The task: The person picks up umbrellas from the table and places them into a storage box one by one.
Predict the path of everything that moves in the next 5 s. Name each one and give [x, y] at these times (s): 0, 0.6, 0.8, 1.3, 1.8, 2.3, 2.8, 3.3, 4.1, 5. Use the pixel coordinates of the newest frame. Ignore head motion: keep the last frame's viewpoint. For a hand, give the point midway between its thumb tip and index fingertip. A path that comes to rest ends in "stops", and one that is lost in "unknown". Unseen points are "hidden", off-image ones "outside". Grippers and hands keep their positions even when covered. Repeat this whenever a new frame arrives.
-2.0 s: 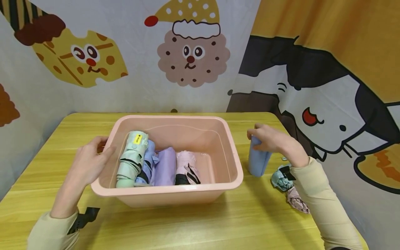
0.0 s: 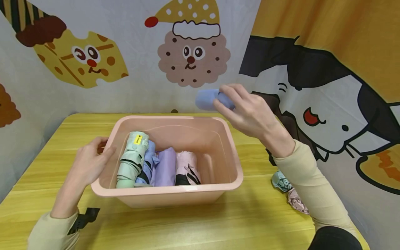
blue folded umbrella in sleeve: [215, 99] [174, 119] [165, 127] [152, 141] hidden hidden hidden hidden [161, 163] [161, 163]
right hand: [221, 100] [178, 118] [168, 124] [151, 139] [148, 149] [148, 160] [148, 165] [148, 165] [154, 172] [201, 134]

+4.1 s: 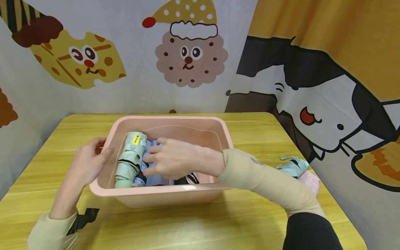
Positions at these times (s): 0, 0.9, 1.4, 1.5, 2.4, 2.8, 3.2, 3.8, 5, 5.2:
light teal folded umbrella: [292, 169] [292, 169] [292, 169] [292, 169] [292, 169] [281, 174] [281, 172] [281, 171] [267, 160] [265, 156]
right hand: [153, 171] [198, 133] [243, 133] [250, 137] [278, 168] [283, 175] [285, 176] [282, 176] [268, 161] [267, 158]

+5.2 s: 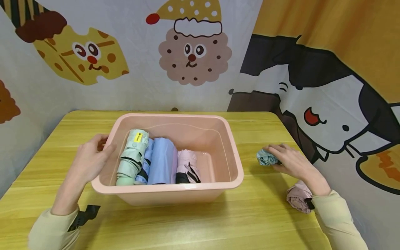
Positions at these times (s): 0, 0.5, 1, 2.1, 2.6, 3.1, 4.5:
light teal folded umbrella: [272, 156] [265, 143] [258, 129] [211, 121] [176, 138] [161, 144] [153, 155]
right hand: [270, 158] [262, 147] [256, 137] [206, 131] [172, 154] [153, 158] [151, 168]

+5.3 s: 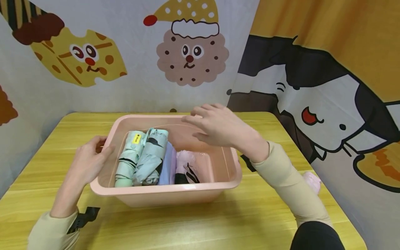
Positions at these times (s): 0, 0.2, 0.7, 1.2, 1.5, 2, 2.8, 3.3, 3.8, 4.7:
pale pink folded umbrella: [311, 183] [311, 183] [311, 183] [311, 183] [311, 183] [298, 190] [294, 179] [287, 165] [279, 154] [271, 131]
right hand: [189, 129] [209, 122] [262, 122] [303, 149] [310, 166] [307, 177] [296, 172] [289, 154] [278, 142] [271, 125]

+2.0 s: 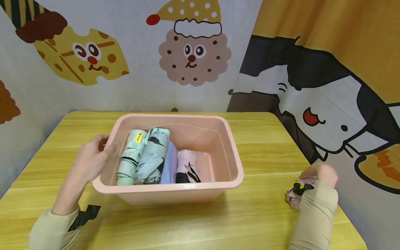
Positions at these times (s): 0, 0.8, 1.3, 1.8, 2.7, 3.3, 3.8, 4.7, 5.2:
pale pink folded umbrella: [300, 190] [296, 179] [289, 165] [282, 154] [274, 131] [268, 121] [262, 117] [255, 103] [237, 104]
right hand: [308, 178] [298, 172] [290, 155] [279, 142] [273, 125] [268, 119] [263, 115] [247, 104] [227, 105]

